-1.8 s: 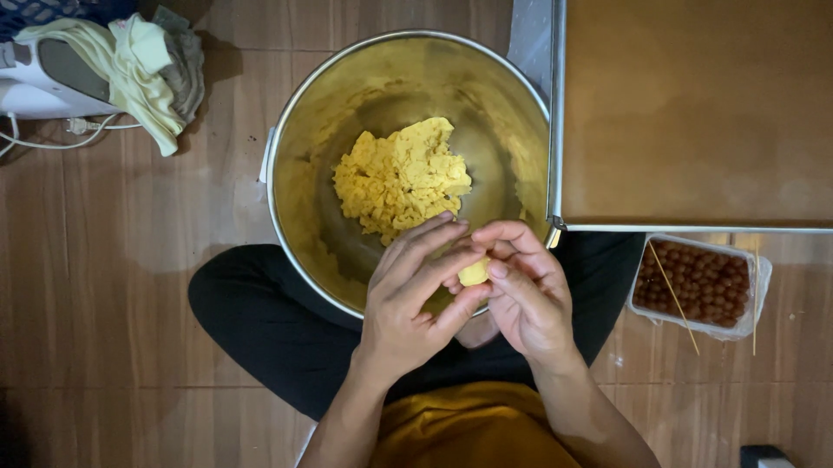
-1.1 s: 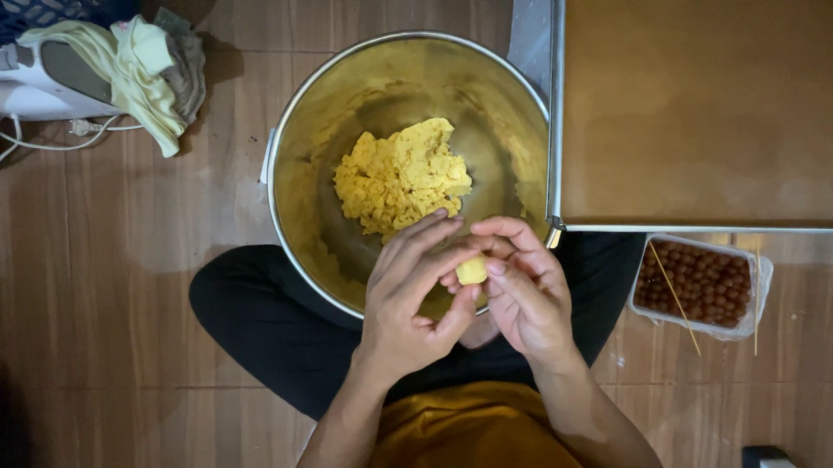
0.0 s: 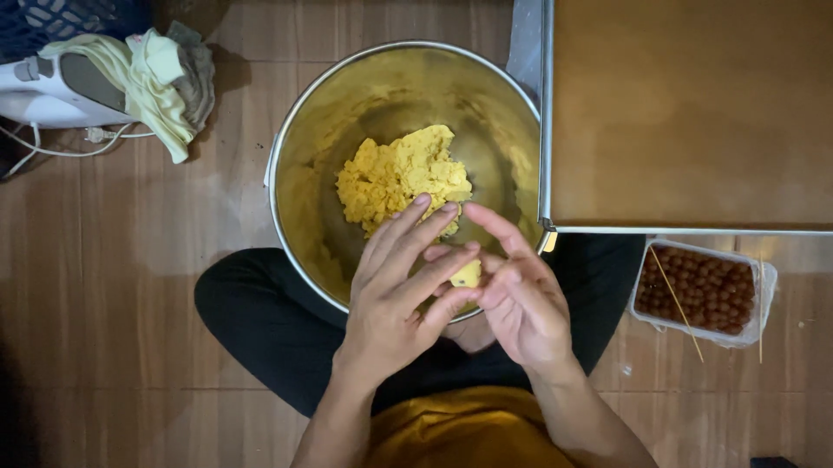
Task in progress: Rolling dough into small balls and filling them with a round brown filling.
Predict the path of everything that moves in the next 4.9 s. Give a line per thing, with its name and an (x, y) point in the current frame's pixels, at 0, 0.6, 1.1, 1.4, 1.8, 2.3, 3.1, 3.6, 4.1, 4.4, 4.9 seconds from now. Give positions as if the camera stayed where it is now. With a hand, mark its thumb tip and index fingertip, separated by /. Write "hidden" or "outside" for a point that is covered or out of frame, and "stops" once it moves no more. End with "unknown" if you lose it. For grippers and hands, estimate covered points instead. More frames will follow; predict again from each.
yellow dough ball: (466, 273) (472, 279) (458, 279) (470, 292) (474, 294) (475, 304) hidden hidden hidden hidden hidden
left hand: (475, 294)/(474, 247) (467, 292)/(484, 255) (474, 307)/(461, 255) (493, 329)/(486, 254) (479, 324)/(474, 267) (494, 362)/(470, 239) (545, 438)/(604, 317) (532, 438)/(599, 363) (556, 459)/(637, 374) (532, 420)/(589, 303) (538, 448)/(613, 373)
right hand: (492, 276)/(469, 207) (493, 270)/(465, 217) (500, 263)/(454, 217) (509, 206)/(425, 190) (499, 212)/(416, 202) (490, 217)/(416, 207) (570, 388)/(607, 270) (503, 242)/(393, 220) (494, 261)/(372, 242) (575, 363)/(596, 256) (513, 242)/(394, 228)

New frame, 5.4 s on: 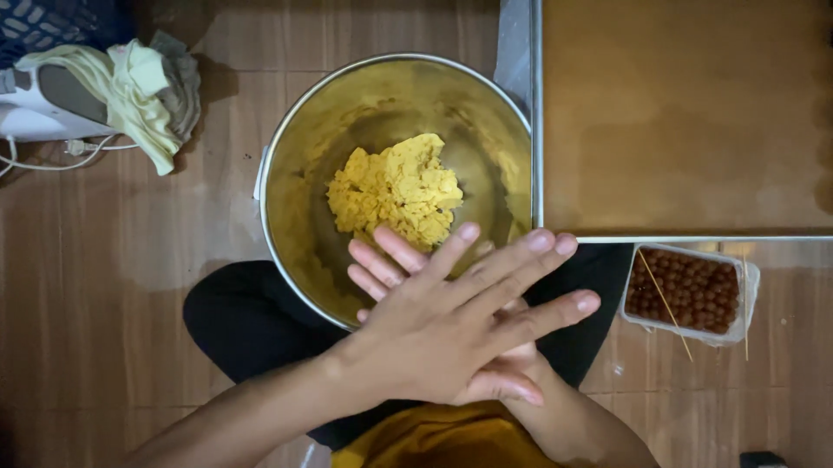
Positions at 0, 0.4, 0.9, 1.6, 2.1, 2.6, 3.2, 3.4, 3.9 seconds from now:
left hand: (541, 401)/(588, 303) (544, 389)/(599, 302) (548, 453)/(612, 350) (559, 412)/(583, 265) (552, 415)/(599, 294) (527, 323)/(512, 262) (548, 459)/(620, 366) (531, 397)/(576, 302) (551, 443)/(615, 353)
right hand: (531, 292)/(409, 217) (491, 254)/(377, 240) (494, 251)/(368, 245) (508, 274)/(415, 224) (541, 291)/(444, 222) (509, 299)/(383, 255) (515, 267)/(376, 251) (508, 285)/(388, 224) (497, 263)/(376, 264)

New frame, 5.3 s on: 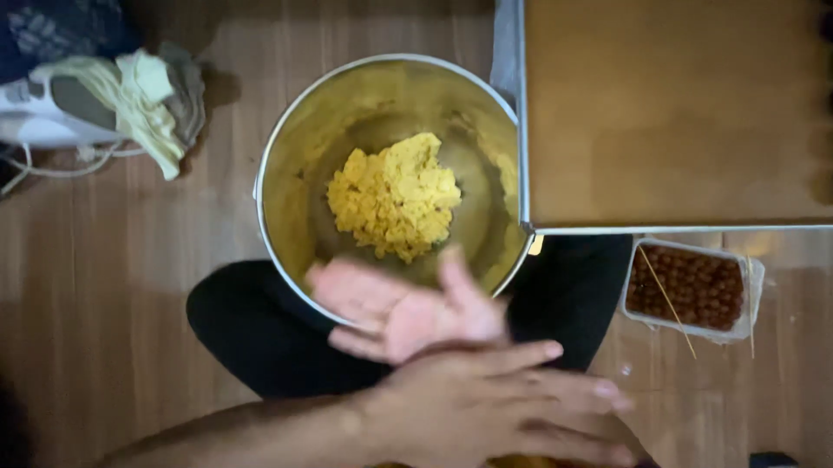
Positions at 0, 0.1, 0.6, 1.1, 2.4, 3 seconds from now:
yellow dough ball: hidden hidden hidden (450, 341) outside outside
left hand: (525, 435)/(611, 439) (509, 437)/(543, 307) (522, 432)/(606, 406) outside/(583, 386) (369, 237)/(374, 191) (383, 238)/(379, 197)
right hand: (457, 254)/(332, 283) (459, 217)/(323, 237) (470, 255)/(345, 297) (468, 256)/(345, 283) (798, 64)/(817, 35) outside

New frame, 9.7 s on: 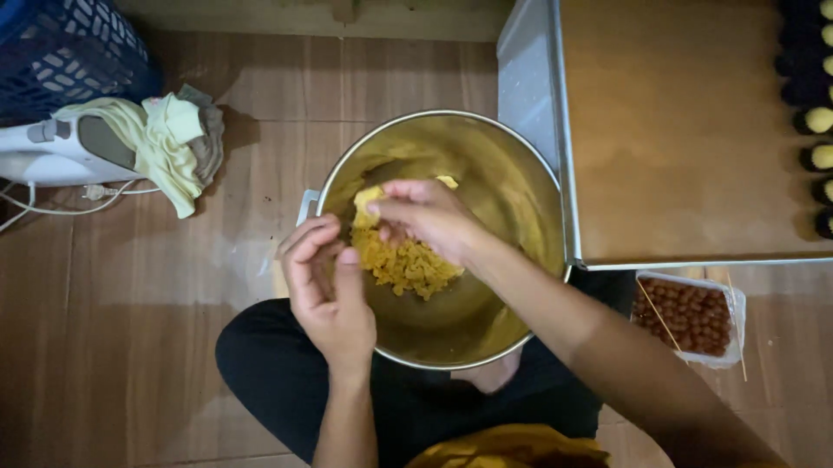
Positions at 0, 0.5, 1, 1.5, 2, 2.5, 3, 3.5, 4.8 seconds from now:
piece of yellow dough: (368, 204) (451, 249) (454, 251) (467, 254) (481, 261) (459, 262) (462, 255) (472, 270) hidden
left hand: (351, 248)/(334, 226) (456, 276)/(440, 243) (417, 265)/(415, 245) (439, 281)/(444, 242) (466, 280)/(466, 262) (473, 289)/(469, 242) (481, 285)/(469, 227) (482, 283)/(472, 248) (561, 461)/(590, 351)
right hand: (374, 209)/(371, 211) (455, 252)/(437, 233) (480, 257)/(450, 243) (479, 263)/(460, 242) (473, 267)/(468, 257) (471, 264)/(461, 250) (473, 256)/(463, 240) (498, 230)/(466, 219) (535, 284)/(454, 244)

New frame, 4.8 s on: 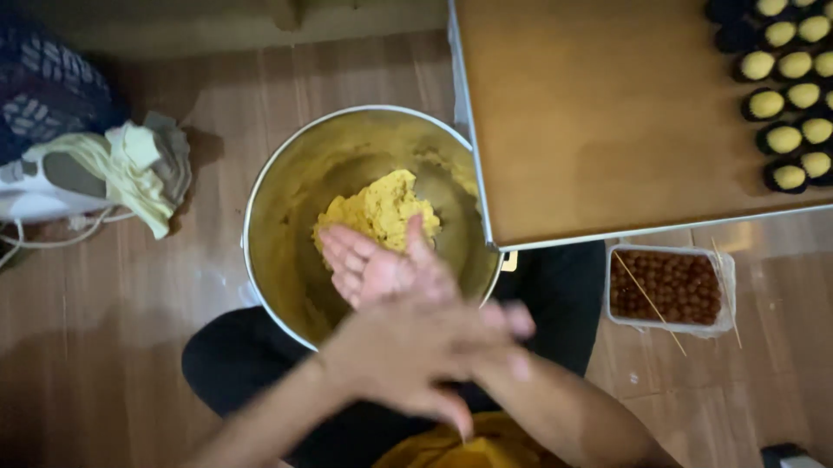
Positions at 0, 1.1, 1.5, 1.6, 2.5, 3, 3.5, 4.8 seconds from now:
piece of yellow dough: hidden hidden hidden hidden hidden (391, 326) (410, 343) (375, 327)
left hand: (470, 433)/(506, 324) (298, 311)/(379, 207) (412, 360)/(409, 221) (410, 343)/(391, 199) (423, 355)/(421, 210) (295, 281)/(385, 215) (312, 289)/(391, 223) (298, 263)/(394, 236)
right hand: (444, 263)/(374, 234) (438, 265)/(443, 151) (428, 244)/(374, 194) (383, 244)/(409, 208) (448, 222)/(374, 194) (420, 258)/(428, 152) (382, 238)/(403, 146) (406, 321)/(393, 294)

